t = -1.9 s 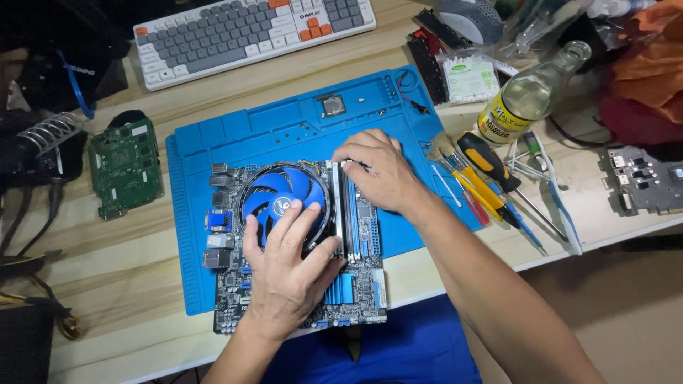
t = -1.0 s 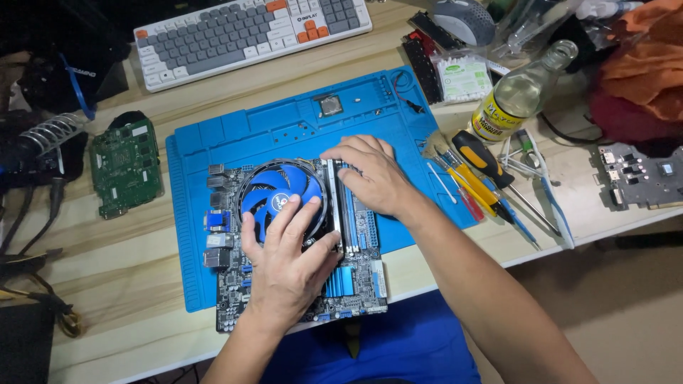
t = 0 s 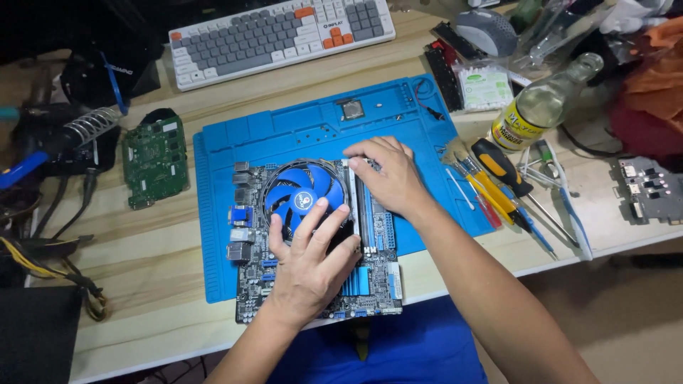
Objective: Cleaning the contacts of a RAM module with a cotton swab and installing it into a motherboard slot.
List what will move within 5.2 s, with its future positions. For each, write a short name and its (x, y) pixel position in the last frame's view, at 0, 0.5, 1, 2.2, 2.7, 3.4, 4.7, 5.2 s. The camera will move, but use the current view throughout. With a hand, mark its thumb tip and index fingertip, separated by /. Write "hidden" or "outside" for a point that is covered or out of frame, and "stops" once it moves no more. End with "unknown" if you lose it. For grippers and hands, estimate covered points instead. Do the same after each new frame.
motherboard with blue cooler fan: (316, 238) (313, 241) (305, 251) (308, 241) (320, 251) (336, 232) (335, 227) (328, 230)
left hand: (361, 246)/(358, 242) (361, 246)/(360, 241) (357, 264)/(348, 242) (250, 224)/(232, 191) (250, 247)/(233, 204) (245, 232)/(250, 196) (251, 230)/(255, 192) (254, 235)/(254, 195)
right hand: (353, 162)/(344, 157) (348, 163)/(347, 163) (371, 167)/(367, 152) (396, 301)/(399, 289) (419, 300)/(423, 317) (414, 238)/(408, 230) (417, 241)/(420, 215) (417, 240)/(420, 217)

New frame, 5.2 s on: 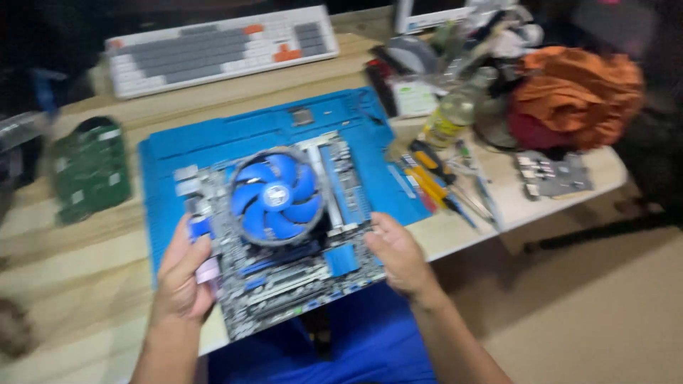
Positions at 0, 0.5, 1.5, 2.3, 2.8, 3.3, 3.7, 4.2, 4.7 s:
motherboard with blue cooler fan: (283, 233) (262, 225) (264, 233) (264, 236) (234, 197) (211, 178) (206, 167) stops
small red and black wire with switch: (367, 111) (367, 111) (365, 100) (381, 235) (323, 160) (295, 148) (295, 145) stops
left hand: (206, 241)/(204, 203) (204, 235)/(201, 229) (214, 241)/(182, 197) (214, 255)/(184, 205) (161, 217)/(142, 180) (141, 194)/(124, 160) (131, 200)/(113, 160) (130, 202)/(115, 162) (133, 200)/(120, 161)
right hand: (367, 235)/(367, 215) (365, 235)/(364, 222) (373, 111)/(373, 113) (384, 222)/(376, 215) (321, 167)/(321, 177) (295, 157)/(297, 163) stops

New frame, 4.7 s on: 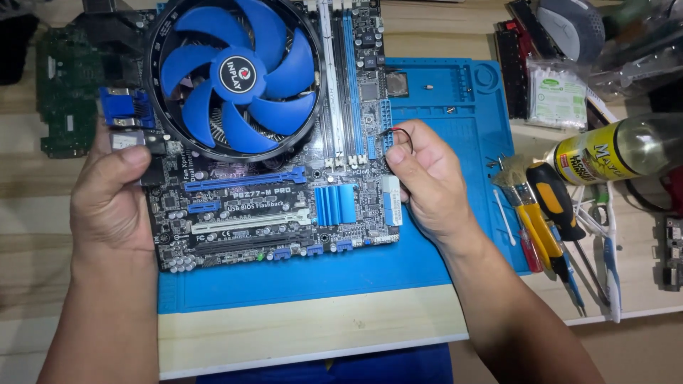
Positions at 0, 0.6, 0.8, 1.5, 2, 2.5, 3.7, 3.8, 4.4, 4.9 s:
left hand: (143, 157)/(133, 87) (138, 149)/(146, 89) (137, 152)/(143, 91) (133, 157)/(131, 91) (135, 159)/(127, 84) (132, 161)/(125, 89) (137, 156)/(130, 91) (136, 156)/(132, 90) (133, 152)/(143, 98) (134, 156)/(142, 96)

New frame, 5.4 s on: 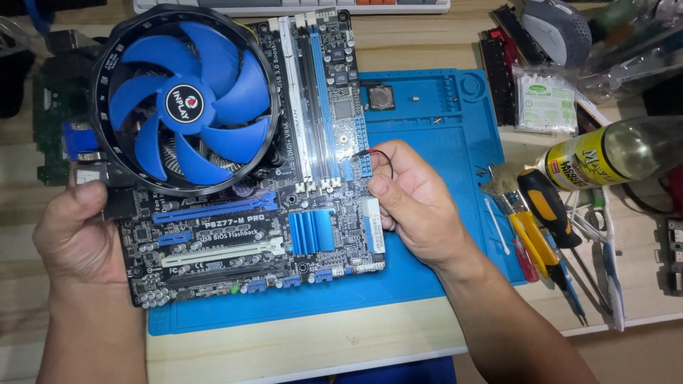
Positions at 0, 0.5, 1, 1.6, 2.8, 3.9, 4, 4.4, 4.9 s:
motherboard with blue cooler fan: (233, 160) (232, 158) (238, 185) (276, 246) (269, 244) stops
small red and black wire with switch: (380, 153) (380, 151) (387, 166) (399, 224) (420, 355) outside outside outside outside
left hand: (95, 191)/(110, 130) (99, 190)/(107, 122) (125, 200)/(113, 125) (182, 255)/(154, 190) outside/(211, 357) outside outside outside outside
right hand: (373, 178)/(363, 171) (374, 175)/(365, 171) (375, 177)/(372, 186) (381, 240)/(384, 232) (415, 371)/(400, 353) outside outside outside (406, 381)/(402, 378)

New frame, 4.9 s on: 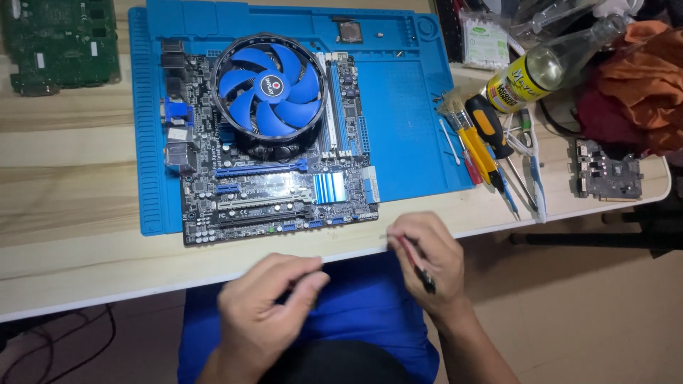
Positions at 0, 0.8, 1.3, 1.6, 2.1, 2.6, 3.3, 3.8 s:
motherboard with blue cooler fan: (272, 146) (272, 140) (272, 140) (272, 141) (279, 143) (278, 153) (278, 153) (282, 159)
small red and black wire with switch: (412, 259) (398, 237) (393, 239) stops
left hand: (322, 276)/(319, 264) (207, 221)/(208, 217) (206, 221)/(209, 219) (207, 220)/(210, 216) (198, 225)/(201, 220) (175, 236)/(175, 222) (169, 224)/(154, 201) (192, 189)/(149, 146)
right hand: (389, 236)/(387, 232) (383, 211)/(380, 207) (383, 211)/(376, 206) (379, 211)/(373, 208) (436, 263)/(437, 257) (348, 262)/(361, 241) (354, 271)/(354, 255) (452, 241)/(443, 239)

